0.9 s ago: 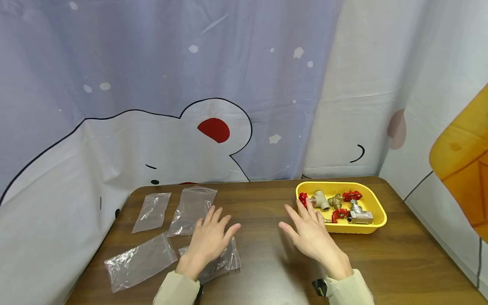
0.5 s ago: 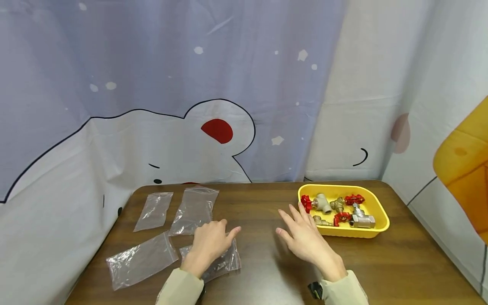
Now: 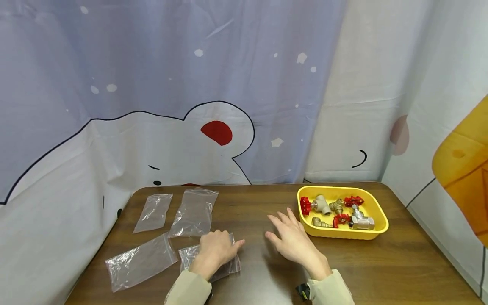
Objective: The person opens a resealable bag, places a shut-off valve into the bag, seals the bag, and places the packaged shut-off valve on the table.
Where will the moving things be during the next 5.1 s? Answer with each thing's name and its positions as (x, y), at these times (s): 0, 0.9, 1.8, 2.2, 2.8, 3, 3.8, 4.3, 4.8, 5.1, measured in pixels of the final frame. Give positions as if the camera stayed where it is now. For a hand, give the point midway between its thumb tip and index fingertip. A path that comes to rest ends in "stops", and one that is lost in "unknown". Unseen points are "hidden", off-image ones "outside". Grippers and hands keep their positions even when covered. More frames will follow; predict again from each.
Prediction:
clear resealable plastic bag: (213, 262) (214, 265) (222, 258) (230, 254) (237, 239) (242, 234) (250, 233) stops
left hand: (234, 243) (232, 246) (233, 238) (240, 235) (243, 221) (244, 217) (244, 219) (238, 221) (232, 223) (230, 222)
right hand: (267, 223) (252, 230) (248, 238) (250, 236) (255, 223) (258, 218) (268, 212) (268, 212) (265, 213) (262, 214)

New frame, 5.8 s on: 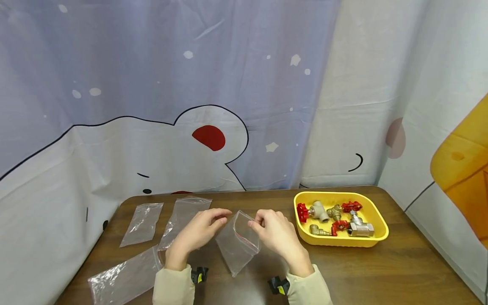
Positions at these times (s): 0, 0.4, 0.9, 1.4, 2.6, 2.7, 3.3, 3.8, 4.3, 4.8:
clear resealable plastic bag: (237, 243) (242, 244) (249, 244) (250, 242) (249, 241) (249, 241) (250, 242) stops
left hand: (230, 216) (237, 222) (244, 223) stops
right hand: (252, 225) (255, 223) (259, 219) (282, 206) (328, 196) (328, 197) (324, 200) (327, 204) stops

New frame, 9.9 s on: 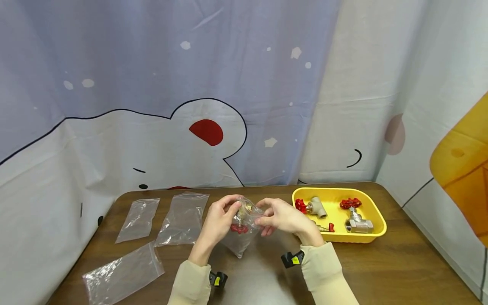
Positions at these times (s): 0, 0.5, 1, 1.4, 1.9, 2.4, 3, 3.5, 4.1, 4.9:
clear resealable plastic bag: (243, 227) (253, 227) (254, 231) (254, 229) (252, 227) (255, 227) (255, 226) (255, 226) (255, 230) (255, 230)
brass shut-off valve with red handwheel: (243, 217) (247, 221) (249, 233) (251, 241) (256, 239) stops
left hand: (242, 199) (246, 202) (247, 210) (242, 208) (240, 207) (240, 209) (235, 207) (237, 208) stops
right hand: (255, 215) (258, 203) (259, 208) (264, 208) (269, 213) (272, 211) (269, 210) (248, 202) (240, 211) (242, 212)

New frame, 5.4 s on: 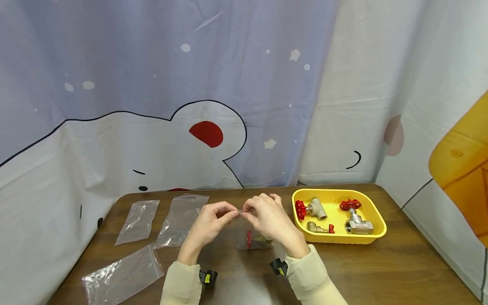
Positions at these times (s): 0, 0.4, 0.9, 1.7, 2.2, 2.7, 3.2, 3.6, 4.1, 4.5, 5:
right hand: (242, 214) (245, 215) (245, 216) (249, 218) (251, 218) (253, 218) (254, 217) (257, 216) stops

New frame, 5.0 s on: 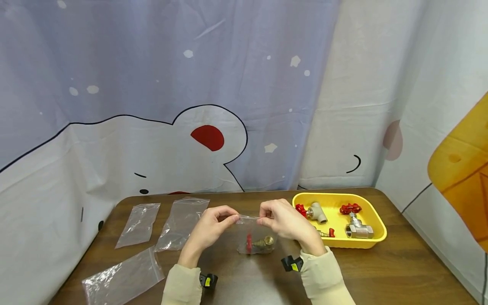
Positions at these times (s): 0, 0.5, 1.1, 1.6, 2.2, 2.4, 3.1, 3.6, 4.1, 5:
right hand: (260, 221) (263, 222) (263, 221) (267, 221) (268, 221) (268, 222) (271, 222) (274, 221) stops

